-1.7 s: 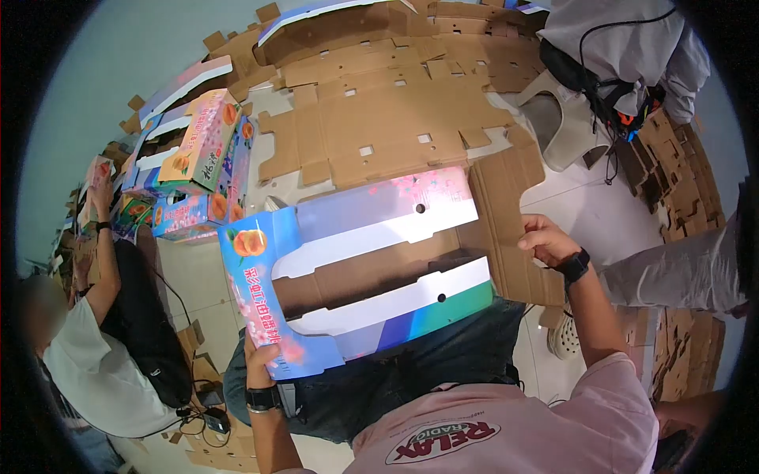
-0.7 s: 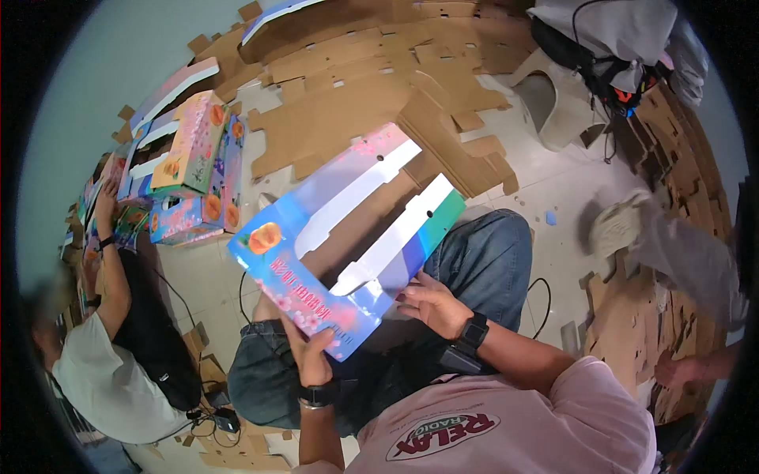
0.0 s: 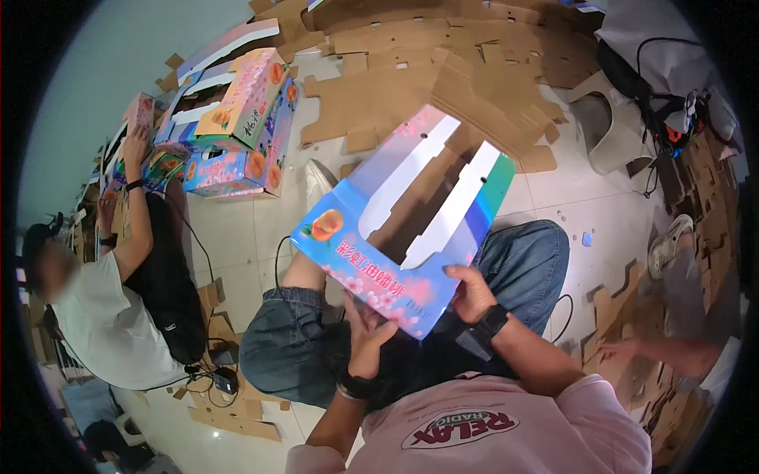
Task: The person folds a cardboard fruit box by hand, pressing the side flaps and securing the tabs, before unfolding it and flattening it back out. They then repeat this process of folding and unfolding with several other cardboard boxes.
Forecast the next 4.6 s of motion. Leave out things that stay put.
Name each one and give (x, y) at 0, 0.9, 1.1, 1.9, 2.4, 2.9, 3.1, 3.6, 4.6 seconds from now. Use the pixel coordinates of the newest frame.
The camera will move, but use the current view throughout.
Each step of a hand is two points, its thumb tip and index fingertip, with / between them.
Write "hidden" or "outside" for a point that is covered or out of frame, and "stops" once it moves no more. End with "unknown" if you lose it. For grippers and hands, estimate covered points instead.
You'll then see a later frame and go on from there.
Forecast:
colorful cardboard peach box: (421, 207) (431, 208) (431, 207) (421, 202) (421, 203) (425, 206) (424, 207) (427, 208) (401, 203)
left hand: (390, 323)/(346, 286) (364, 291)/(358, 270) (363, 291)/(359, 272) (492, 271)/(485, 235) (491, 265)/(478, 257) (496, 271)/(488, 262) (493, 274)/(488, 262) (372, 273)/(357, 249) (406, 314)/(367, 271)
right hand: (447, 267)/(439, 257) (479, 290)/(465, 284) (479, 295)/(464, 280) (473, 302)/(476, 262) (470, 307)/(473, 264) (472, 315)/(469, 263) (469, 314)/(461, 276) (477, 304)/(465, 266) (393, 299)/(392, 249)

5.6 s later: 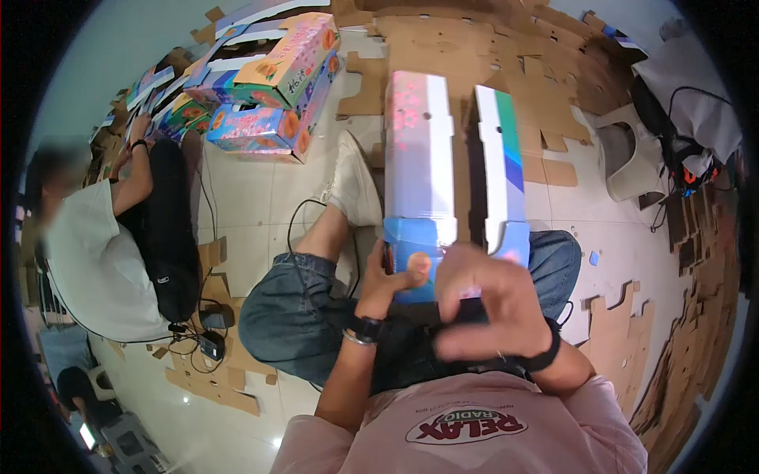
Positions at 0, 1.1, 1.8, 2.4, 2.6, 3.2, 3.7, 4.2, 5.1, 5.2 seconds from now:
colorful cardboard peach box: (460, 184) (457, 185) (464, 191) (507, 183) (505, 178) (499, 185) (477, 200) (473, 187) (495, 146) (497, 123)
left hand: (423, 274)/(401, 237) (401, 272)/(396, 244) (398, 282)/(393, 253) (407, 266)/(404, 236) (418, 241)/(392, 202) (451, 346)/(468, 305) (420, 378)/(426, 339) (420, 340)/(413, 314) (366, 276)/(390, 265) (362, 262)/(396, 261)
right hand: (443, 340)/(453, 318) outside/(552, 457) (548, 240)/(547, 230) (523, 229)/(509, 218) (518, 225)/(508, 212) (515, 224)/(503, 215) (513, 225)/(502, 216) (541, 220)/(527, 213) (567, 187)/(553, 178) (577, 171)/(563, 161)

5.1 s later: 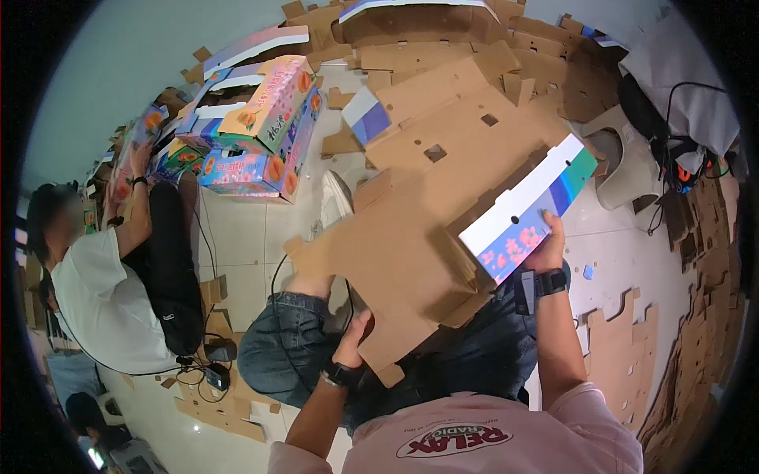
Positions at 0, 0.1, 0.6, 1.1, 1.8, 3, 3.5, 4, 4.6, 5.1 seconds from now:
colorful cardboard peach box: (451, 190) (455, 166) (454, 90) (455, 120) (452, 106) (451, 115) stops
left hand: (348, 315)/(374, 302) (345, 301)/(380, 297) (416, 267)/(410, 250) (415, 264)/(411, 248) (414, 266)/(411, 248) (413, 268)/(411, 248) (413, 269)/(411, 249) (414, 269)/(410, 252) (423, 299)/(417, 289) (413, 259)/(395, 232)
right hand: (545, 211)/(531, 203) (555, 193)/(540, 184) (550, 112)/(534, 109) (509, 136)/(505, 146) (495, 107)/(494, 108) (474, 191)/(479, 199) (473, 195)/(470, 168) (445, 264)/(440, 239) (444, 316)/(446, 305) (417, 317)/(424, 307)

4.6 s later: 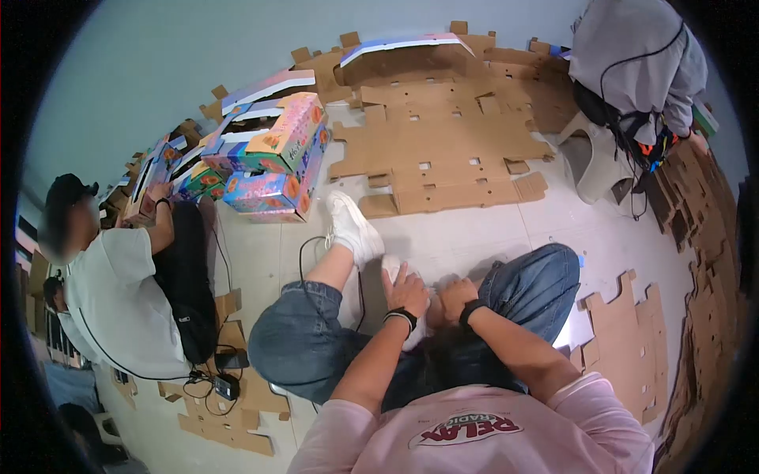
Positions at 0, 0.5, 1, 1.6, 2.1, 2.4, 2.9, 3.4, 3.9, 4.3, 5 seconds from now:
colorful cardboard peach box: (441, 140) (441, 140) (441, 140) (441, 140) (440, 145) (437, 154) (435, 161) (443, 158) stops
colorful cardboard peach box: (266, 133) (266, 133) (266, 133) (266, 133) (266, 133) (266, 133) (266, 133) (266, 133) (271, 128) (323, 105) (390, 161)
left hand: (426, 289)/(419, 283) (413, 243)/(397, 224) (446, 279)/(440, 272) (425, 203)/(419, 185) (390, 212)/(393, 195) (388, 229)/(390, 210) (387, 240)/(389, 221) (320, 130)/(313, 115) (305, 143)/(284, 116) (353, 147)/(346, 109) (388, 223)/(382, 185)
right hand: (446, 305)/(447, 297) (422, 307)/(427, 299) (425, 322)/(422, 308) (435, 213)/(436, 210) (433, 209)/(434, 208) (433, 212)/(434, 209) (433, 215)/(435, 215) (433, 218)/(433, 217) (432, 216)/(433, 215) (431, 216)/(430, 215) (438, 198)/(437, 198)

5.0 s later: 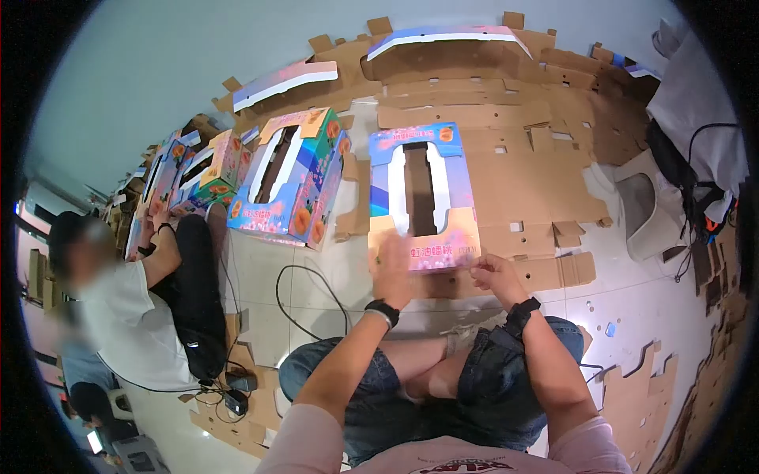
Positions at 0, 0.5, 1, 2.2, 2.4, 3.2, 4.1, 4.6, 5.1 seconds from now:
colorful cardboard peach box: (421, 196) (413, 172) (412, 155) (546, 184) (525, 170) (413, 228) (413, 249) (414, 250) (411, 255)
left hand: (410, 279)/(406, 238) (419, 247)/(434, 216) (438, 207)/(433, 172) (536, 238)/(557, 214) (524, 242)/(540, 205) (428, 315)/(426, 278) (473, 297)/(461, 269) (473, 292)/(464, 271) (462, 303)/(461, 270)
right hand: (472, 269)/(471, 267) (463, 277)/(463, 274) (455, 282)/(456, 276) (441, 296)/(434, 279) (449, 295)/(443, 279) (475, 277)/(474, 269) (454, 326)/(466, 302) (451, 329)/(462, 304) (450, 329)/(459, 303)

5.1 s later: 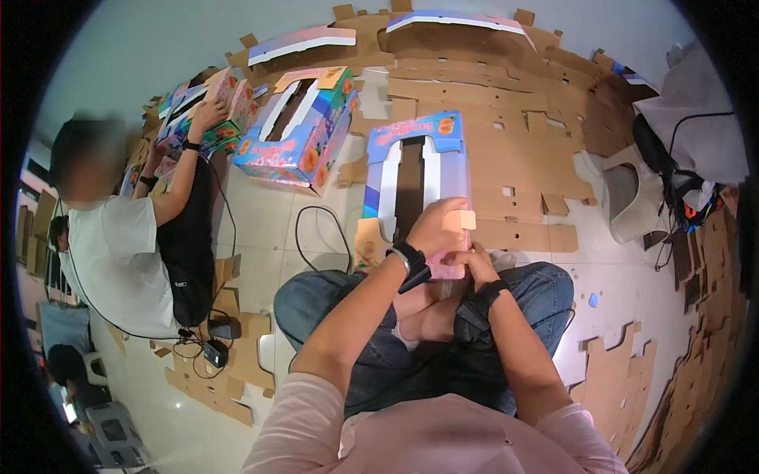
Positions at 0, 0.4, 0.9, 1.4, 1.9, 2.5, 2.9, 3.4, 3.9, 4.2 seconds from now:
colorful cardboard peach box: (415, 192) (418, 196) (446, 176) (428, 191) (435, 195) (438, 195) (431, 196) (442, 196) (452, 185) (461, 186)
left hand: (463, 233)/(462, 203) (375, 225)/(374, 226) (410, 235)/(415, 230) (413, 238)/(417, 229) (437, 261)/(437, 253) (443, 257)/(440, 251) (429, 251)/(423, 233) (431, 258)/(430, 242) (410, 251)/(403, 215) (305, 193)/(322, 191)
right hand: (450, 259)/(457, 241) (459, 254)/(457, 242) (517, 228)/(507, 225) (425, 233)/(424, 209) (413, 243)/(415, 217) (419, 243)/(425, 225) (466, 224)/(479, 207) (473, 244)/(471, 246) (517, 226)/(509, 219) (565, 220)/(550, 207)

